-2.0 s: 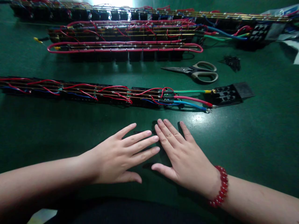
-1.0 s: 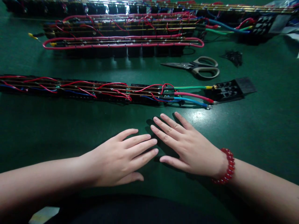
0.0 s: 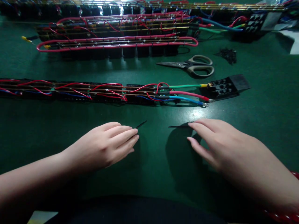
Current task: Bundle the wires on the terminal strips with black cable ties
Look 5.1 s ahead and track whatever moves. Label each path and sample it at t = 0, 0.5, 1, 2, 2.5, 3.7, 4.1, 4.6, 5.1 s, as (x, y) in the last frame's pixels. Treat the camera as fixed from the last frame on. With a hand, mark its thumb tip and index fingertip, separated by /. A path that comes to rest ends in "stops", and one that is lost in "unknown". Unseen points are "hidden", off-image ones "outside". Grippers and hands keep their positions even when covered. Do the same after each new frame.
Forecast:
small bunch of black cable ties: (138, 127) (139, 134) (134, 146) (139, 148) (141, 149) (161, 120) (163, 120) (166, 117) (166, 117)
left hand: (129, 145)/(138, 138) (130, 147)/(140, 143) (127, 187)/(116, 173) (128, 168)/(140, 138) (128, 179)/(139, 150) (150, 118)/(148, 119) (152, 121)/(151, 121) (176, 130)/(174, 127) (169, 106)/(169, 98)
right hand: (190, 139)/(187, 125) (169, 184)/(162, 181) (161, 169)/(147, 159) (157, 191)/(139, 163) (153, 172)/(143, 154) (174, 121)/(171, 121) (175, 128)/(172, 123) (179, 128)/(168, 127) (188, 130)/(179, 127)

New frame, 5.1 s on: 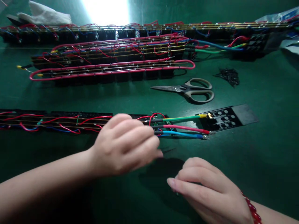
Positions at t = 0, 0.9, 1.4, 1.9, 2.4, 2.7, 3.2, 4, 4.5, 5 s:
single black cable tie: hidden (170, 185) (168, 183) (172, 186) (169, 185) (166, 184) (164, 177) (160, 135) (156, 130) (152, 129)
left hand: (157, 151)/(157, 141) (148, 135)/(150, 119) (146, 135)/(149, 119) (147, 135)/(149, 120) (146, 134)/(150, 120) (147, 133)/(151, 120) (147, 132)/(152, 120) (148, 132)/(152, 119) (147, 132)/(151, 119) (147, 131)/(146, 121)
right hand: (180, 182)/(168, 183) (175, 203)/(172, 204) (177, 203)/(173, 210) (178, 208)/(179, 214) (174, 201)/(179, 214) (174, 194)/(178, 214) (174, 197)/(173, 210) (167, 145)/(165, 152) (165, 139)/(160, 141) (161, 138)/(158, 138)

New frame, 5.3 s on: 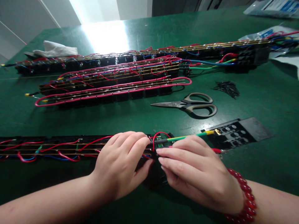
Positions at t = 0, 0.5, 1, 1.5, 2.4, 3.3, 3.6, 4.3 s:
single black cable tie: (156, 154) (154, 154) (151, 139) (152, 142) (159, 146) stops
left hand: (149, 154)/(149, 142) (148, 154)/(150, 142) (149, 156)/(150, 142) (148, 154)/(152, 139) (147, 158)/(158, 141) (147, 158)/(158, 142) (148, 159)/(158, 143) (147, 160)/(159, 151)
right hand: (163, 167)/(159, 163) (162, 171)/(159, 170) (165, 161)/(157, 157) (163, 149)/(156, 151) (168, 149)/(164, 149) (165, 147)/(161, 147) stops

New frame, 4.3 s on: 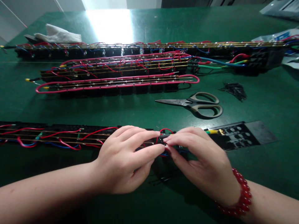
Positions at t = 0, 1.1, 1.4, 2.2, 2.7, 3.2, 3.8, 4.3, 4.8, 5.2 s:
single black cable tie: (164, 141) (166, 140) (166, 139) (168, 138) (155, 132) (158, 128) stops
left hand: (150, 155)/(163, 147) (150, 153)/(166, 143) (150, 153)/(166, 141) (151, 152)/(163, 135) (149, 151)/(158, 137) (151, 150)/(158, 133) (151, 149)/(159, 136) (149, 148)/(160, 136) (150, 148)/(161, 138) (150, 148)/(162, 138)
right hand: (169, 143)/(167, 145) (169, 141)/(167, 143) (169, 142)/(167, 143) (175, 140)/(170, 144) (156, 129)/(157, 132) (160, 120)/(160, 123) (155, 126)/(156, 127) (155, 121)/(156, 123) (154, 120)/(158, 123) (153, 122)/(155, 123)

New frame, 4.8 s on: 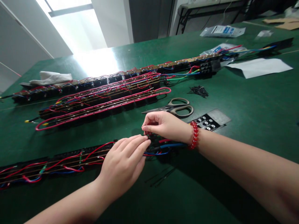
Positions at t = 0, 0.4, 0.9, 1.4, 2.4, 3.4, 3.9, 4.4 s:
small bunch of black cable ties: (160, 178) (160, 178) (160, 178) (160, 178) (160, 178) (160, 178) (155, 168) (156, 176)
left hand: (143, 153)/(150, 141) (143, 152)/(150, 142) (142, 152)/(148, 147) (143, 152)/(149, 144) (142, 152)/(148, 144) (148, 179)/(150, 167) (147, 175)/(148, 175) (148, 178)/(151, 179)
right hand: (141, 129)/(145, 131) (140, 130)/(142, 131) (141, 135)/(143, 134) (141, 135)/(144, 133) (140, 131)/(144, 134) (166, 175)/(160, 172) (163, 167)/(162, 171) (163, 171)/(161, 175)

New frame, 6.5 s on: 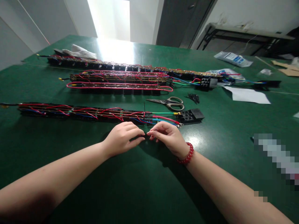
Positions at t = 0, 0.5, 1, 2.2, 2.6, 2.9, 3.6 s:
single black cable tie: (146, 133) (145, 131) (147, 133) (154, 125) (153, 126) (148, 129) (139, 127)
left hand: (144, 139)/(144, 135) (140, 132)/(140, 132) (140, 138)/(141, 137) (137, 135)/(137, 138) (139, 135)/(140, 137) (142, 138)/(142, 138) (140, 131)/(136, 136)
right hand: (149, 133)/(151, 132) (151, 132)/(151, 130) (151, 132)/(150, 131) (161, 119)/(161, 121) (159, 120)/(158, 121) (151, 126)/(149, 125) (141, 123)/(143, 122)

